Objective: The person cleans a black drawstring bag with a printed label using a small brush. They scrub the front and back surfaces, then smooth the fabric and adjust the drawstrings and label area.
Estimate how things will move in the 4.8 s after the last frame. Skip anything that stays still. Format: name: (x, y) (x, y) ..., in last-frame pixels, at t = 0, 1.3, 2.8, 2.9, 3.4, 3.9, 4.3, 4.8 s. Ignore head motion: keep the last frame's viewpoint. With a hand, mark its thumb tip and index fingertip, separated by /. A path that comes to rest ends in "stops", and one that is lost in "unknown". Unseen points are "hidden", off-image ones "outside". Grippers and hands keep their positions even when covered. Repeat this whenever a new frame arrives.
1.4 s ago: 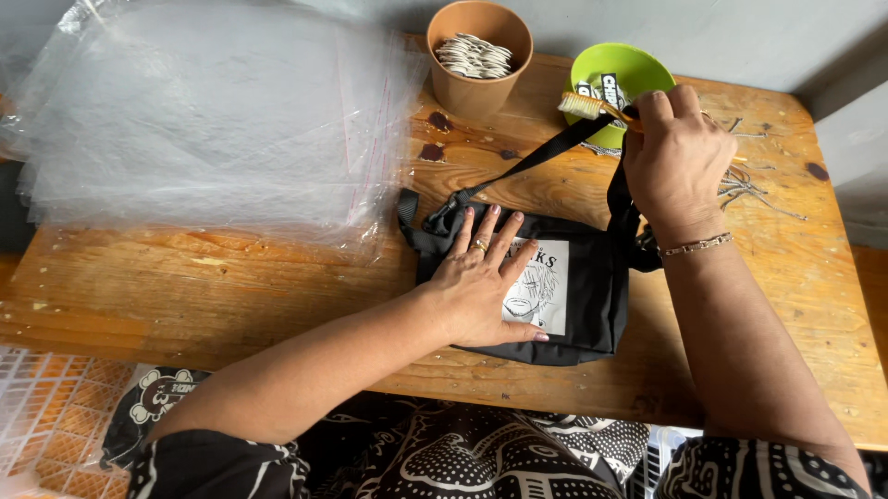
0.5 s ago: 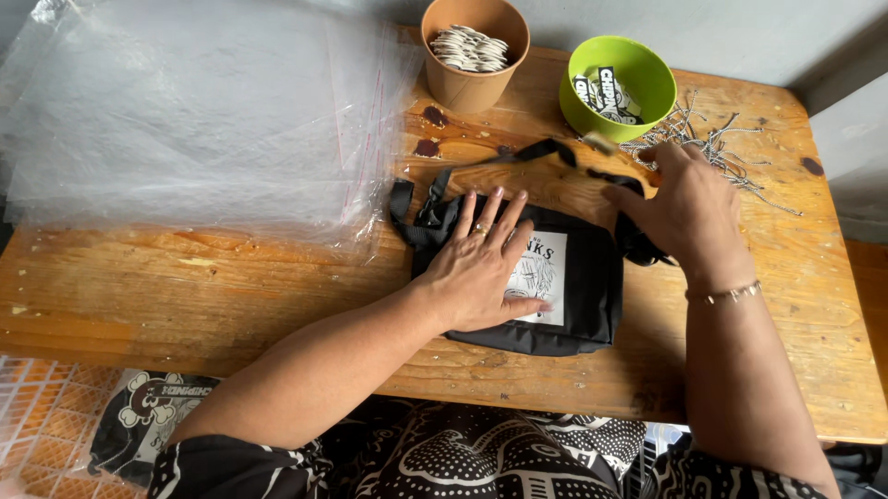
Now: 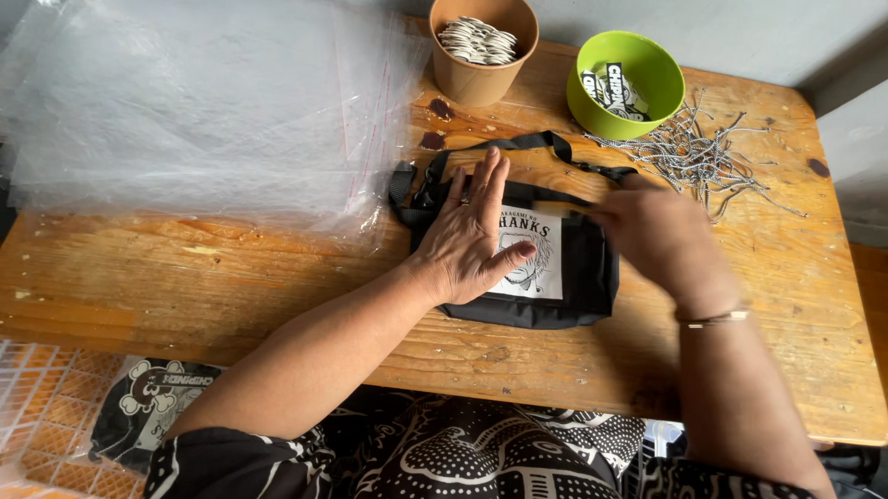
black bag with white printed label: (516, 255) (500, 266) (492, 299) (494, 301) (496, 301) (510, 309) stops
orange toothbrush: (594, 207) (638, 234) (590, 165) stops
left hand: (532, 253)/(503, 159) (521, 297)/(504, 196) (512, 242)/(512, 204) (513, 246)/(515, 209) (518, 247)/(508, 242) (520, 253)/(510, 242) (525, 255)/(512, 234) (491, 262)/(459, 266)
right hand: (594, 219)/(611, 223) (669, 230)/(658, 236) (683, 181)/(678, 161) (670, 165)/(666, 144) (536, 219)/(515, 212) (511, 212)/(499, 237) (520, 282)/(541, 277) (524, 275)/(536, 258)

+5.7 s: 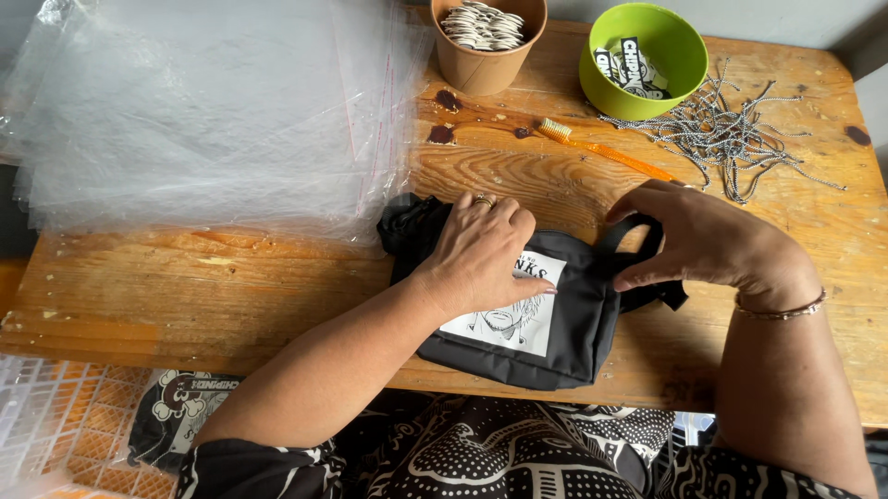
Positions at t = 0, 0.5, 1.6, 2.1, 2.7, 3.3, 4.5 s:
black bag with white printed label: (505, 297) (512, 287) (538, 325) (525, 320) (528, 315) (525, 328) (528, 344)
left hand: (549, 289)/(516, 238) (544, 276)/(522, 227) (573, 285)/(554, 246) (545, 275)/(542, 220) (555, 269)/(547, 212) (552, 277)/(511, 274) (534, 314)/(528, 241)
right hand: (618, 289)/(606, 225) (666, 235)/(628, 214) (567, 287)/(531, 275) (547, 296)/(533, 235) (573, 278)/(566, 241) (548, 301)/(540, 261) (542, 304)/(554, 297)

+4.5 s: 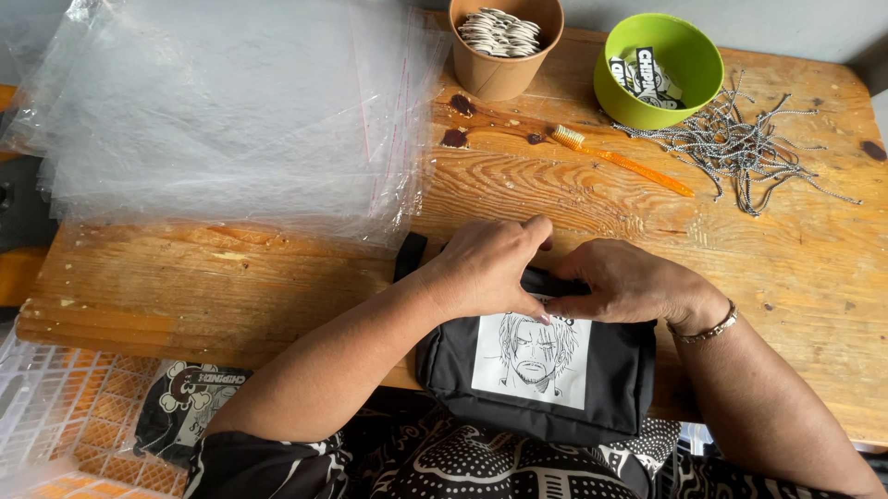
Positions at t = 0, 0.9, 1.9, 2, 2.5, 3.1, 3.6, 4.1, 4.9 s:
black bag with white printed label: (536, 349) (534, 322) (512, 251) (510, 253) (512, 261) (500, 269) (514, 273) (514, 280) (528, 280)
left hand: (543, 320)/(539, 247) (544, 255)/(530, 222) (595, 273)/(569, 184) (599, 281)/(567, 189) (596, 306)/(562, 198) (540, 271)/(546, 215) (543, 263)/(554, 214) (554, 271)/(554, 217) (558, 277)/(546, 213)
right hand: (551, 310)/(563, 304) (549, 277)/(576, 292) (576, 259)/(561, 251) (577, 248)/(564, 249) (571, 270)/(562, 247) (523, 252)/(539, 201) (524, 329)/(551, 248) (541, 328)/(550, 254) (562, 330)/(577, 258)

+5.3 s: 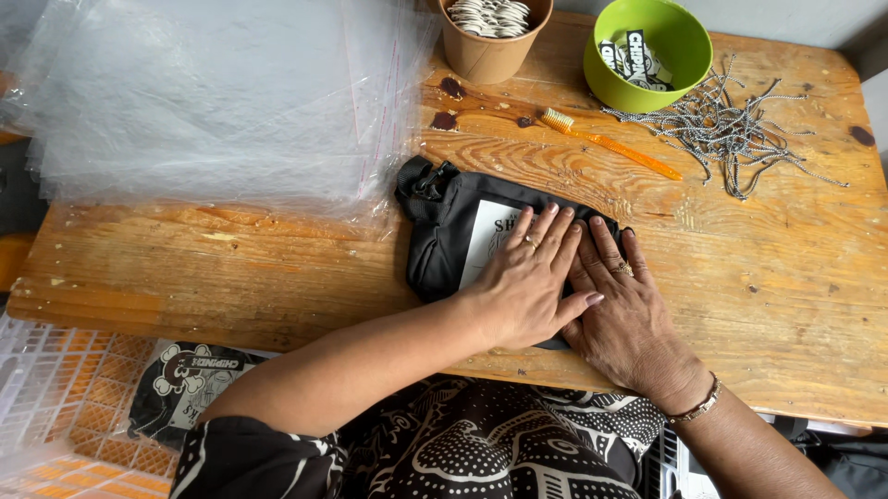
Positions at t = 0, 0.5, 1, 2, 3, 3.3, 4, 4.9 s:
left hand: (600, 297)/(580, 226) (542, 293)/(497, 207) (586, 304)/(543, 217) (603, 304)/(576, 227) (614, 275)/(574, 204) (588, 286)/(551, 206) (572, 252)/(562, 200) (563, 253)/(559, 193)
right hand: (553, 310)/(561, 238) (545, 310)/(563, 242) (551, 314)/(570, 241) (615, 271)/(591, 225) (530, 311)/(557, 225) (531, 313)/(562, 225) (527, 320)/(567, 221) (528, 272)/(562, 205)

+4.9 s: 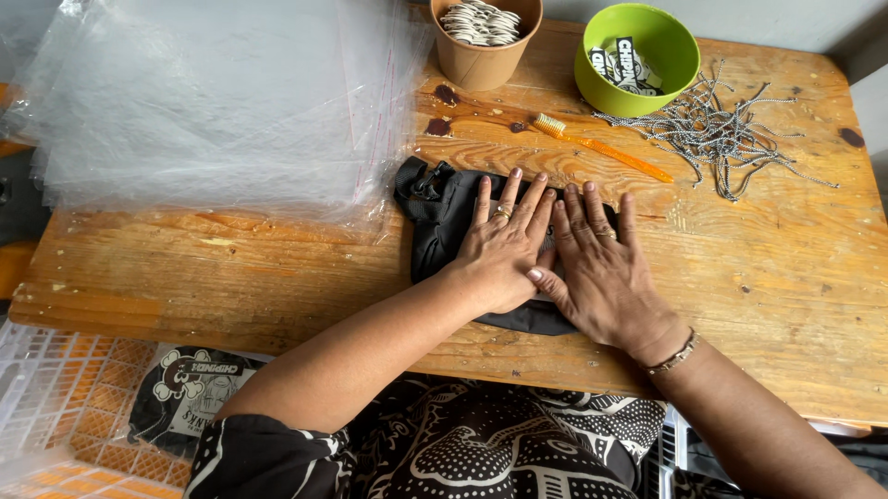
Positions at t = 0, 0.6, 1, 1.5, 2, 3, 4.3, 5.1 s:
black bag with white printed label: (516, 251) (518, 251) (520, 252) (535, 271) (557, 274) (543, 254) (531, 276) (550, 292)
left hand: (556, 254)/(551, 195) (558, 254)/(552, 194) (561, 255)/(561, 190) (543, 224)/(533, 200) (508, 196)/(497, 190) (499, 170)/(485, 140) (507, 173)/(507, 165) (531, 215)/(529, 207)
right hand: (521, 272)/(554, 207) (573, 210)/(575, 180) (575, 206)/(581, 190) (579, 233)/(583, 210) (609, 230)/(620, 229) (572, 208)/(578, 186) (541, 220)/(528, 206) (537, 234)/(534, 228)

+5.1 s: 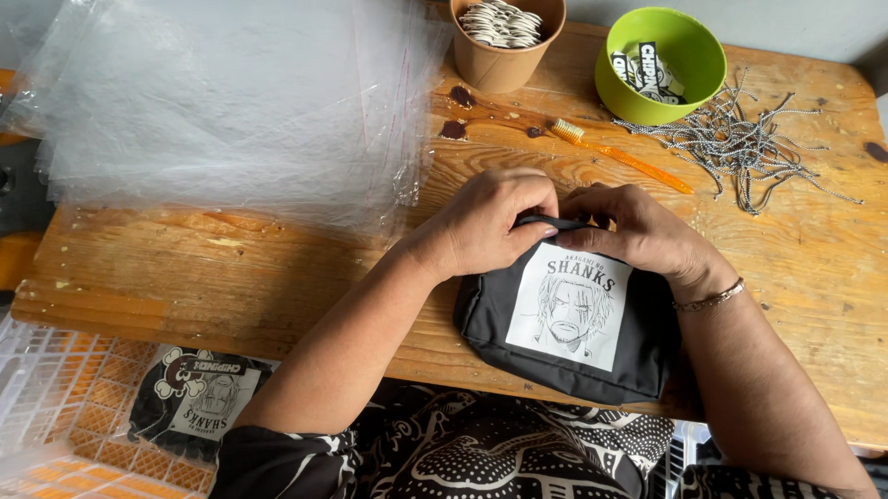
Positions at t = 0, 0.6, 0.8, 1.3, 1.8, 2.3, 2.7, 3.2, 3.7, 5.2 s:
black bag with white printed label: (569, 308) (558, 284) (550, 273) (548, 264) (537, 270) (522, 274) (534, 287) (539, 294) (529, 297) (532, 297)
left hand: (551, 227)/(551, 219) (557, 201)/(551, 163) (533, 188)/(527, 169) (519, 198)/(524, 186) (563, 246)/(554, 203) (611, 234)/(602, 204) (614, 284)/(611, 276) (633, 288)/(599, 289) (628, 269)/(617, 269) (638, 283)/(628, 257)
right hand: (557, 247)/(552, 239) (559, 219)/(553, 209) (563, 207)/(564, 167) (621, 249)/(642, 205) (622, 248)/(630, 221) (612, 245)/(619, 215) (628, 289)/(616, 251) (665, 268)/(669, 239) (639, 249)/(642, 222) (621, 247)/(622, 229)

